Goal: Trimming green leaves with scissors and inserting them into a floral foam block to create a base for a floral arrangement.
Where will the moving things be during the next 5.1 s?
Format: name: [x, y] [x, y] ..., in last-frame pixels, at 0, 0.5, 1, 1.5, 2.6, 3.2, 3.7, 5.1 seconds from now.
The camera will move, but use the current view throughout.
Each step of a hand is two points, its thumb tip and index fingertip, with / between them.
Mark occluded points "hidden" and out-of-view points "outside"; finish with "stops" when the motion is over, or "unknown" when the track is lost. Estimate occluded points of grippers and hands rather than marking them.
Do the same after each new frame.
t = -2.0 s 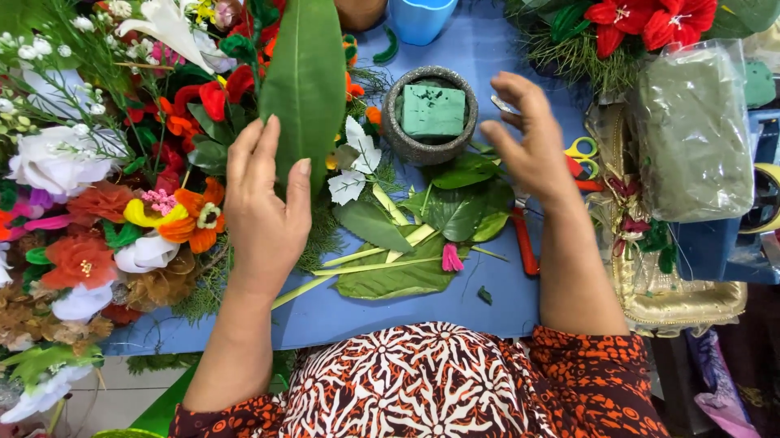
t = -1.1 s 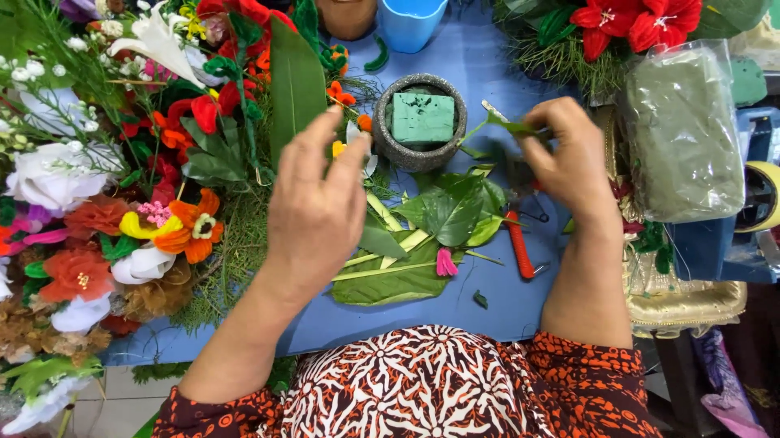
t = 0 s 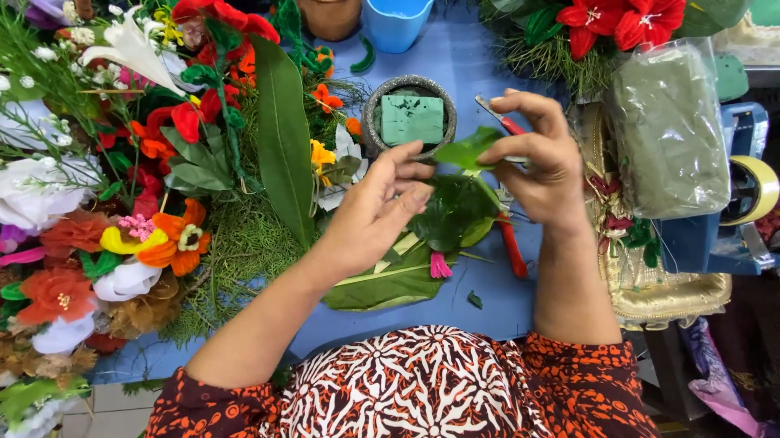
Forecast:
light green heart-shaped leaf: [466, 150] [423, 132] [354, 56] [347, 64] [323, 81] [334, 61] [316, 53] [327, 66]
red-handled pruning shears: [503, 213] [503, 213] [503, 213] [503, 213] [458, 103] [502, 83] [497, 109] [445, 171]
left hand: [422, 189]/[420, 147] [414, 175]/[424, 140] [360, 105]/[362, 73] [350, 106]/[355, 75] [357, 123]/[342, 82] [345, 114]/[353, 73] [333, 101]/[275, 46] [360, 102]/[345, 82]
right hand: [489, 157]/[483, 159] [521, 136]/[523, 114] [521, 158]/[534, 151] [493, 251]/[515, 178] [453, 136]/[458, 108] [484, 125]/[490, 84] [477, 144]/[479, 97] [442, 202]/[431, 165]

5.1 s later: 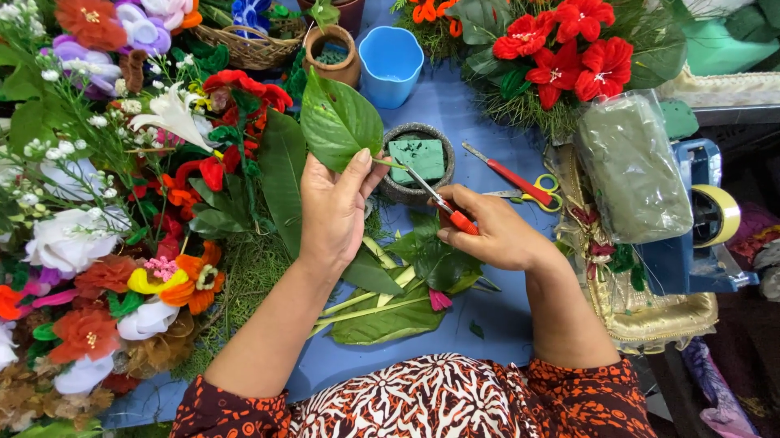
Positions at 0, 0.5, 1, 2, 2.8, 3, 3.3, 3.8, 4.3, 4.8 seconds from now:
light green heart-shaped leaf: [340, 122] [346, 122] [349, 122] [321, 144] [355, 118] [368, 109] [371, 110] [377, 112] [403, 115] [447, 88]
red-handled pruning shears: [444, 204] [439, 203] [438, 202] [405, 214] [501, 180] [491, 175] [483, 175] [457, 187] stops
left hand: [368, 150]/[355, 134] [370, 152]/[358, 135] [372, 153]/[361, 135] [342, 168]/[327, 163] [374, 146]/[366, 137] [382, 132]/[374, 131] [383, 133]/[377, 136] [386, 137]/[380, 140] [401, 144]/[396, 142] [421, 164]/[401, 132]
right hand: [442, 233]/[430, 201] [441, 228]/[430, 198] [444, 224]/[435, 201] [422, 238]/[416, 216] [497, 202]/[509, 172] [486, 202]/[513, 172] [467, 203]/[503, 169] [477, 176]/[494, 159] [399, 164]/[399, 150] [435, 120]/[437, 110]

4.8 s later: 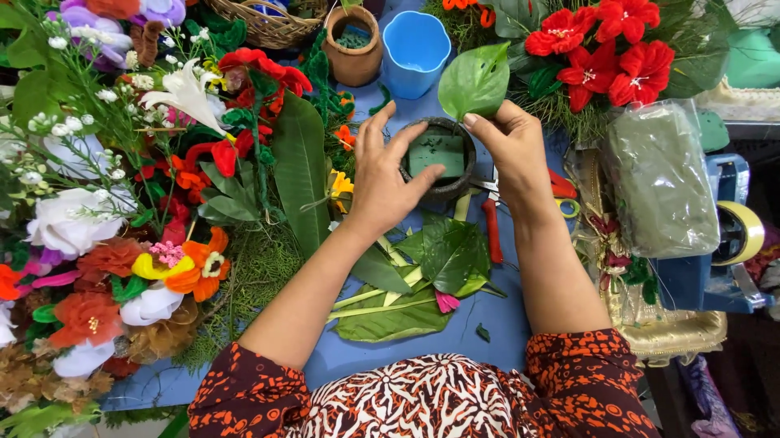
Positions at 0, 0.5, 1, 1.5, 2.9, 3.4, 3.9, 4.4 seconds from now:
light green heart-shaped leaf: [474, 83] [456, 87] [461, 84] [442, 99] [442, 104] [438, 112] [436, 103] [464, 88]
left hand: [440, 162]/[422, 126] [440, 172]/[428, 129] [440, 173]/[432, 134] [439, 173]/[439, 139] [438, 171]/[431, 130] [440, 171]/[423, 115] [439, 173]/[420, 116] [440, 174]/[415, 117]
right hand: [458, 116]/[461, 105] [450, 125]/[449, 115] [455, 123]/[454, 115] [444, 138]/[444, 128] [446, 132]/[454, 126] [453, 123]/[459, 121] [434, 139]/[439, 125] [451, 121]/[454, 116]

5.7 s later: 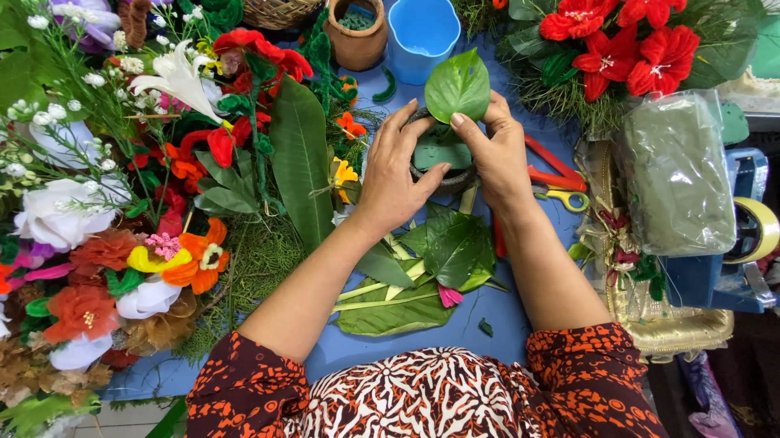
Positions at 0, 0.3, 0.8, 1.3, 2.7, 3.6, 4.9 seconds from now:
light green heart-shaped leaf: [457, 88] [457, 85] [457, 85] [455, 88] [458, 94] [437, 97] [448, 111]
left hand: [447, 163]/[433, 121] [445, 143]/[444, 128] [446, 134]/[445, 130] [442, 139]/[441, 132] [431, 127]/[419, 97] [423, 133]/[425, 111] [438, 134]/[429, 101]
right hand: [451, 119]/[451, 111] [453, 119]/[452, 110] [451, 120]/[451, 111] [447, 122]/[449, 113] [444, 116]/[454, 111] [437, 123]/[457, 99] [499, 102]/[500, 79]

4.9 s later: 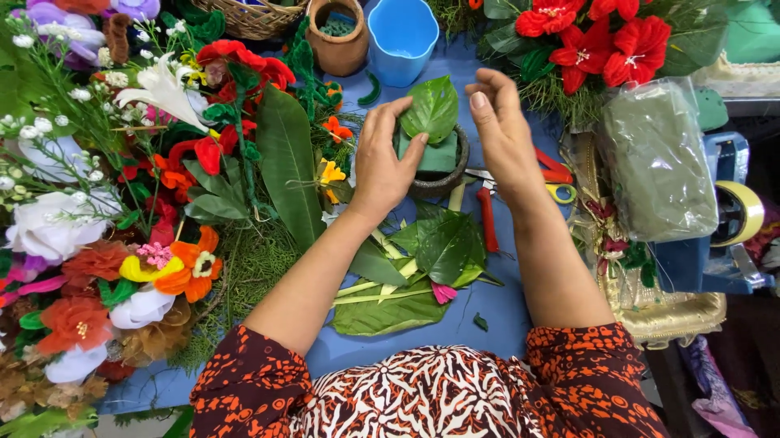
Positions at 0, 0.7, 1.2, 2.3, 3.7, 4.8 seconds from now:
dark green heart-shaped leaf: [446, 246] [446, 253] [452, 243] [376, 136] [390, 135] [425, 178]
left hand: [422, 132]/[411, 100] [422, 181]/[425, 149] [423, 199]/[434, 180] [380, 172]/[375, 162] [388, 173]/[386, 165] [407, 206]/[418, 182]
right hand: [477, 97]/[478, 75] [460, 262]/[449, 224] [470, 229]/[468, 221] [479, 226]/[518, 164] [546, 132]/[569, 124] [519, 163]/[532, 147]

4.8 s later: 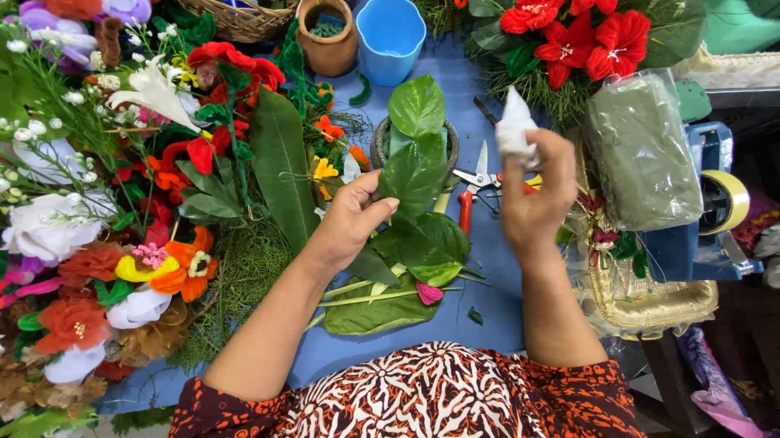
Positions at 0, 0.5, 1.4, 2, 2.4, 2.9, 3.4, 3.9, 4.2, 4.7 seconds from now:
dark green heart-shaped leaf: [414, 174] [419, 188] [427, 211] [424, 225] [434, 217] [421, 233] [432, 209] [437, 193] [433, 186] [443, 199]
crumpled white tissue: [516, 125] [454, 142] [443, 164] [441, 209] [471, 192] [432, 209] [474, 182] [466, 215] [449, 220] hidden
left hand: [397, 202]/[408, 178] [405, 211]/[422, 183] [406, 221]/[425, 186] [403, 223]/[433, 195] [402, 221]/[431, 191] [404, 222]/[431, 205] [399, 213]/[423, 187] [399, 215]/[409, 178] [407, 211]/[417, 166] [410, 221]/[427, 170]
right hand: [505, 157]/[517, 140] [479, 160]/[463, 148] [459, 192]/[456, 178] [444, 218]/[445, 198] [481, 203]/[477, 186] [436, 220]/[432, 194] [484, 195]/[478, 174] [463, 186]/[453, 180] [462, 189]/[435, 185] [441, 199]/[441, 180]

